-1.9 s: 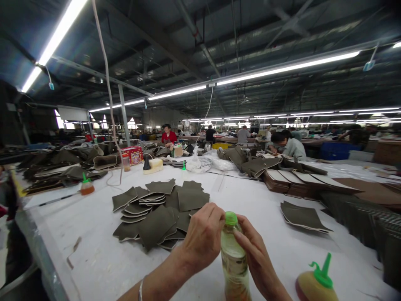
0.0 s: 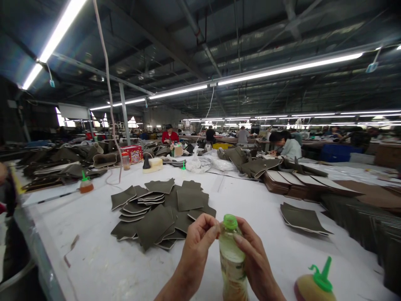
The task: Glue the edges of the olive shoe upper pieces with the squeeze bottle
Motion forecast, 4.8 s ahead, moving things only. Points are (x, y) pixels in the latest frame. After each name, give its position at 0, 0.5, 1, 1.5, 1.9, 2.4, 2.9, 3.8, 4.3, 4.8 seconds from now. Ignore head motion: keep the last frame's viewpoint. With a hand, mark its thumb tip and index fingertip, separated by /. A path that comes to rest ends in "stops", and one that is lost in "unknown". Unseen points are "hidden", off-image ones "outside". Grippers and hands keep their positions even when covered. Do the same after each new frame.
clear plastic bottle with green neck: (233, 263) (233, 261) (233, 261) (232, 264) (232, 266) (232, 267) (232, 266) (241, 266) (247, 267) (247, 267)
left hand: (219, 226)/(217, 233) (222, 223)/(226, 223) (222, 222)/(227, 229) (223, 221)/(223, 230) (222, 227)/(220, 231) (217, 228)/(216, 230) (217, 224)/(216, 229) (230, 218)/(229, 223) (234, 222)/(235, 223) (237, 220)/(242, 228)
right hand: (238, 233)/(232, 220) (235, 232)/(231, 219) (232, 232)/(229, 221) (231, 233)/(228, 221) (232, 237)/(226, 223) (232, 241)/(227, 225) (230, 239)/(227, 223) (234, 230)/(233, 228) (243, 226)/(242, 222) (241, 228)/(241, 223)

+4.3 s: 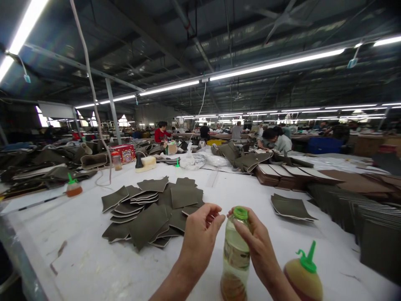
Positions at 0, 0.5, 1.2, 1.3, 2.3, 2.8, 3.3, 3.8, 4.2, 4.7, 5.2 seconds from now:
left hand: (223, 215)/(225, 216) (227, 213)/(231, 220) (231, 223)/(228, 227) (231, 226)/(228, 229) (235, 218)/(236, 221) (231, 215)/(235, 221) (235, 216)/(234, 223) (233, 215)/(237, 219) (228, 215)/(234, 222) (231, 215)/(233, 222) (230, 214)/(227, 219)
right hand: (232, 219)/(232, 215) (230, 221)/(231, 215) (229, 226)/(228, 221) (229, 227)/(228, 223) (240, 223)/(235, 215) (235, 224)/(230, 216) (238, 222)/(235, 216) (237, 223)/(233, 215) (233, 224)/(230, 216) (232, 223)/(232, 219) (231, 223)/(230, 220)

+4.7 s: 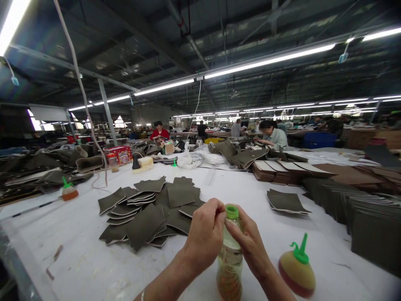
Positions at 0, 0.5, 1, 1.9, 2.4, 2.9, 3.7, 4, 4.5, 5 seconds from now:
right hand: (224, 220)/(224, 216) (223, 219)/(222, 216) (222, 219)/(221, 215) (223, 219)/(223, 215) (223, 218)/(224, 216) (223, 219)/(223, 216) (233, 219)/(228, 211) (232, 217)/(230, 211) (226, 218)/(229, 214) (228, 212)/(232, 210)

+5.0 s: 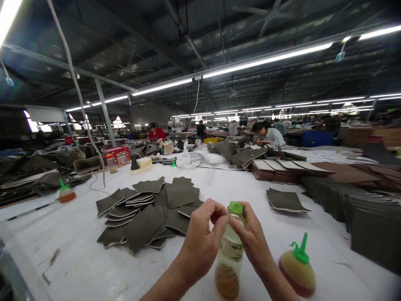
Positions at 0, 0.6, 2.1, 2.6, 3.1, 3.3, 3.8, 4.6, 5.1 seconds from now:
left hand: (225, 213)/(226, 222) (218, 211)/(223, 215) (219, 214)/(219, 217) (217, 214)/(222, 218) (220, 214)/(221, 220) (221, 214)/(218, 219) (220, 215)/(223, 217) (214, 213)/(218, 221) (201, 207)/(206, 214)
right hand: (227, 213)/(231, 211) (221, 217)/(225, 212) (225, 220)/(222, 213) (223, 220)/(222, 218) (223, 220)/(223, 219) (225, 221)/(223, 219) (224, 222)/(222, 217) (221, 222)/(222, 221) (229, 222)/(225, 212)

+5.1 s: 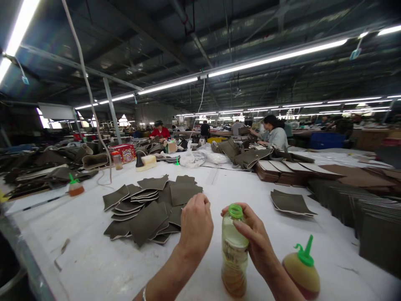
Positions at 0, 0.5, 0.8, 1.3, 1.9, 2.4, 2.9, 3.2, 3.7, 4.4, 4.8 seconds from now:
left hand: (205, 204)/(211, 211) (220, 213)/(229, 216) (217, 213)/(219, 223) (231, 212)/(234, 222) (225, 211)/(230, 218) (223, 209)/(228, 215) (221, 210)/(226, 215) (221, 209)/(226, 216) (221, 209)/(225, 215) (223, 214)/(227, 222) (223, 216)/(226, 215)
right hand: (234, 219)/(230, 210) (240, 220)/(232, 209) (245, 220)/(234, 211) (244, 220)/(234, 210) (237, 220)/(231, 207) stops

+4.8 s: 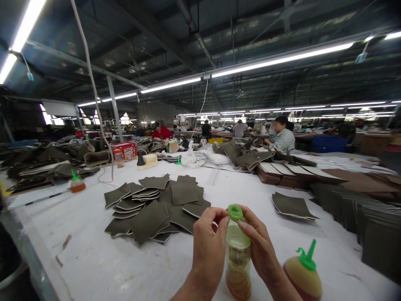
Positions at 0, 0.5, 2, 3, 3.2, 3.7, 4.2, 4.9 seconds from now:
left hand: (228, 217)/(231, 216) (232, 216)/(230, 217) (229, 213)/(231, 216) (232, 208)/(236, 214) (229, 207)/(233, 214) (225, 209)/(229, 214) (224, 212)/(228, 216) (225, 214)/(226, 210)
right hand: (240, 222)/(234, 209) (236, 219)/(232, 208) (233, 225)/(231, 206) (242, 219)/(239, 206) (238, 219)/(237, 207) (232, 220)/(236, 211) (229, 221)/(235, 212) (227, 221)/(232, 212)

